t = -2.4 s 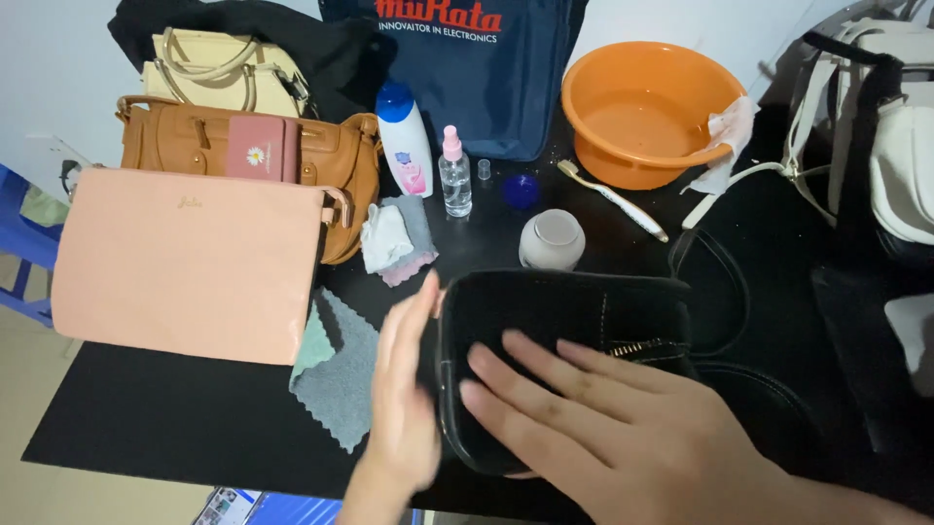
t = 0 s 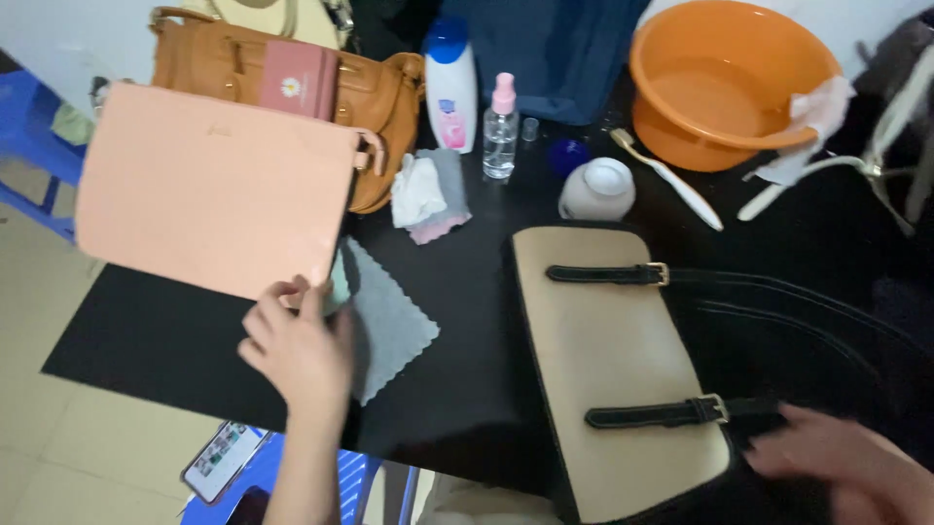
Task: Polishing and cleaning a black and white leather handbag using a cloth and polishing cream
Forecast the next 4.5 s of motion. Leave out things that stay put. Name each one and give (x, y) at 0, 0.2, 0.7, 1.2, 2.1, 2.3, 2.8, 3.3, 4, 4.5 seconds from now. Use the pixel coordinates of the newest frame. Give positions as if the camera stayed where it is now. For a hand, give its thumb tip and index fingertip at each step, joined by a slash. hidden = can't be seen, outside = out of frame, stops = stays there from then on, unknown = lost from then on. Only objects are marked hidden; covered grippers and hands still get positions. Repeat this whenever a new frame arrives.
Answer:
black and cream leather handbag: (616, 367) (616, 367) (616, 367) (603, 358) (621, 357) (615, 353) (623, 360) (634, 354) (646, 357) (646, 357)
grey and green polishing cloth: (379, 318) (395, 296) (815, 272) (630, 308) (643, 250) (610, 235) (604, 285) (672, 459) (629, 456) (593, 273)
left hand: (350, 310)/(319, 278) (377, 297)/(378, 292) (504, 259)/(498, 224) (535, 286)/(506, 245) (538, 288)/(510, 249) (536, 287)/(509, 245) (526, 297)/(507, 253) (530, 290)/(506, 251) (550, 313)/(576, 283) (530, 428)/(550, 442)
right hand: (822, 497)/(766, 470) (698, 423)/(679, 392) (817, 324)/(822, 252) (588, 367)/(569, 319) (632, 273)/(617, 265) (570, 274)/(549, 232) (591, 350)/(547, 313) outside/(647, 519) outside/(612, 498) (562, 329)/(519, 292)

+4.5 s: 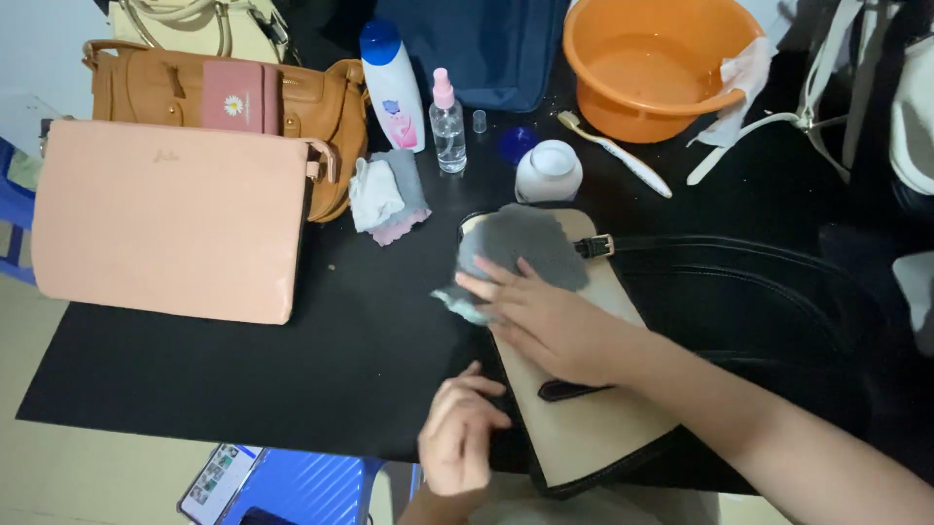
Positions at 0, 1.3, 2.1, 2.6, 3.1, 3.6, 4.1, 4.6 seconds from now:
black and cream leather handbag: (569, 350) (569, 350) (567, 342) (629, 350) (656, 331) (656, 338) (654, 337) (507, 372)
grey and green polishing cloth: (514, 260) (442, 420) (406, 358) stops
left hand: (475, 415)/(500, 426) (348, 319)/(408, 314) (510, 442)/(556, 349) (591, 431)/(552, 334) (629, 419)/(496, 250) (573, 356)/(475, 249) (517, 335)/(460, 269) (304, 339)/(298, 305)
right hand: (505, 316)/(462, 287) (504, 492)/(466, 472) (679, 429)/(651, 347) (742, 281)/(718, 213) (693, 471)/(639, 420) (777, 342)/(731, 210) (756, 417)/(704, 242) (791, 182)/(788, 224)

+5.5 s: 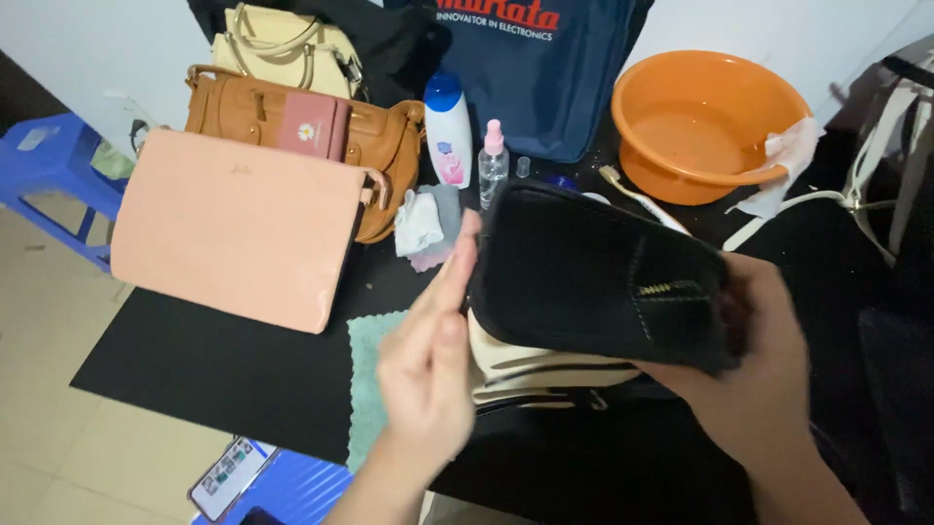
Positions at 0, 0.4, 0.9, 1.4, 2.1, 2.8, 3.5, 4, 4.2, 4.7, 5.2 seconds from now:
black and cream leather handbag: (595, 299) (651, 291) (657, 280) (648, 287) (656, 298) (676, 294) (674, 294) (658, 306) (669, 308) (647, 313) (670, 302)
grey and green polishing cloth: (371, 382) (398, 388) (504, 239) (492, 235) (597, 242) (679, 302) (628, 306) (624, 328) (826, 123) (695, 220) (772, 272)
left hand: (460, 315)/(461, 246) (394, 362)/(343, 341) (538, 320)/(554, 294) (526, 315)/(482, 252) (714, 340)/(658, 308) (675, 304)/(661, 316) (590, 355)/(542, 181) (595, 347)/(582, 219) (596, 350)/(584, 223) (599, 336)/(586, 225) (601, 333)/(583, 217)
right hand: (634, 356)/(704, 269) (678, 358)/(775, 290) (676, 338)/(744, 281) (690, 345)/(742, 268) (674, 342)/(659, 249) (720, 343)/(793, 375) (679, 332)/(661, 303) (669, 287)/(663, 267) outside/(915, 113) (666, 353)/(620, 259) (915, 238)/(841, 275)

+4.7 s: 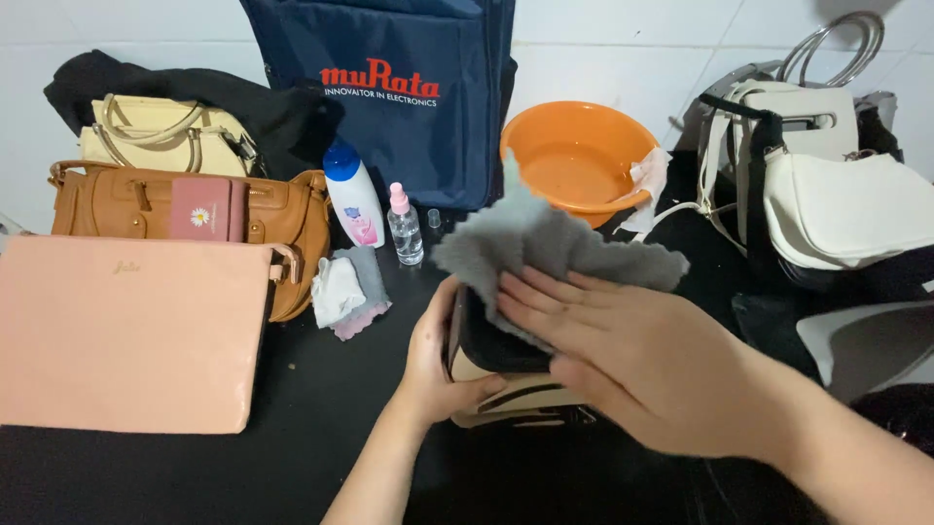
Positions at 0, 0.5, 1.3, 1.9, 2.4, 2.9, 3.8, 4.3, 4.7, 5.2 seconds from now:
black and cream leather handbag: (543, 343) (559, 329) (560, 334) (555, 346) (553, 345) (554, 337) (553, 331) (543, 346) (569, 342) (561, 327)
grey and green polishing cloth: (547, 262) (626, 290) (605, 282) (548, 278) (594, 324) (736, 119) (513, 307) (500, 294) (280, 331) (328, 379)
left hand: (506, 373)/(477, 272) (505, 371)/(473, 265) (507, 368)/(472, 266) (502, 369)/(479, 264) (517, 376)/(482, 266) (471, 385)/(475, 262) (438, 352)/(470, 303) (394, 321)/(404, 353) (182, 370)/(184, 353) (306, 387)/(245, 383)
right hand: (550, 382)/(500, 304) (717, 245)/(681, 280) (683, 327)/(650, 303) (613, 359)/(568, 336) (712, 360)/(679, 375) (734, 207)/(723, 192) (472, 416)/(478, 396) (486, 415)/(478, 412) (582, 373)/(659, 252) (609, 377)/(665, 271)

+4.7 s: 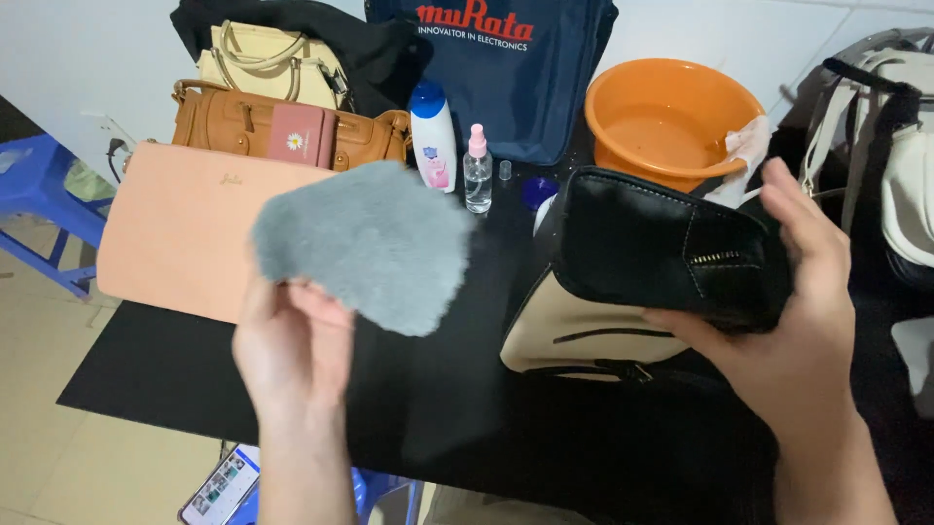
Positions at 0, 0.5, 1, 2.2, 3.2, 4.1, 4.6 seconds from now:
black and cream leather handbag: (649, 277) (637, 273) (635, 292) (623, 383) (634, 345) (612, 319) (610, 322)
grey and green polishing cloth: (365, 245) (395, 303) stops
left hand: (289, 258)/(292, 244) (381, 300)/(330, 288) (587, 340)/(534, 217) (513, 348)/(494, 318) (577, 346)/(609, 324) (566, 343)/(596, 327) (565, 349)/(593, 326)
right hand: (657, 311)/(769, 190) (681, 327)/(763, 226) (669, 412)/(750, 279) (668, 367)/(634, 347) (657, 274)/(638, 248) (576, 193)/(584, 193) (579, 183)/(581, 190)

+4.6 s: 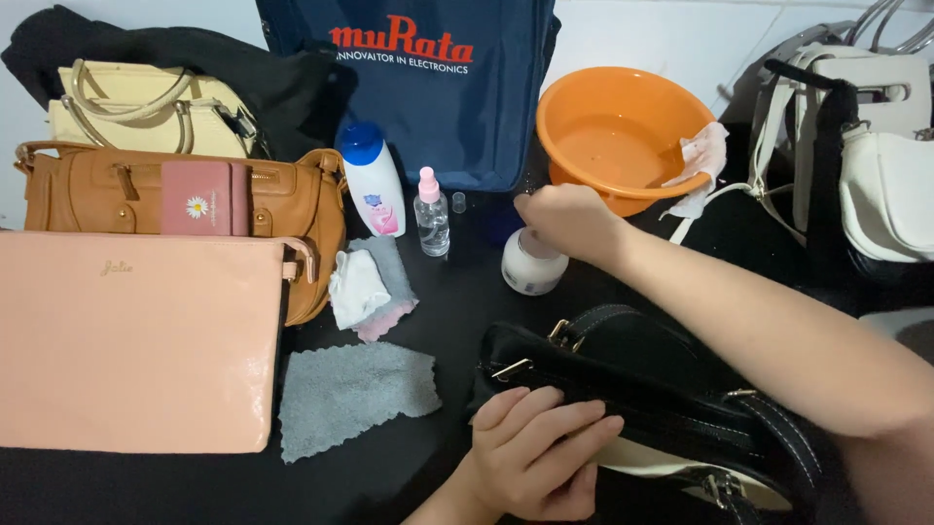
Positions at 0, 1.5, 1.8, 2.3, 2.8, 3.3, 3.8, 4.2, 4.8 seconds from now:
black and cream leather handbag: (635, 416) (614, 392) (629, 405) (639, 419) (640, 423) (648, 422) (651, 429) (644, 426) (626, 417)
left hand: (588, 456)/(616, 423) (585, 453)/(569, 388) (573, 453)/(551, 416) (561, 466)/(548, 433) (563, 467)/(552, 424) (562, 467)/(554, 424) (568, 463)/(554, 407) (565, 458)/(554, 411) (561, 453)/(551, 413)
right hand: (543, 212)/(547, 220) (656, 429)/(648, 389) (641, 402)/(649, 360) (598, 425)/(629, 350) (568, 431)/(572, 336) (617, 445)/(557, 326) (706, 417)/(608, 305) (620, 420)/(568, 364) (559, 450)/(506, 330)

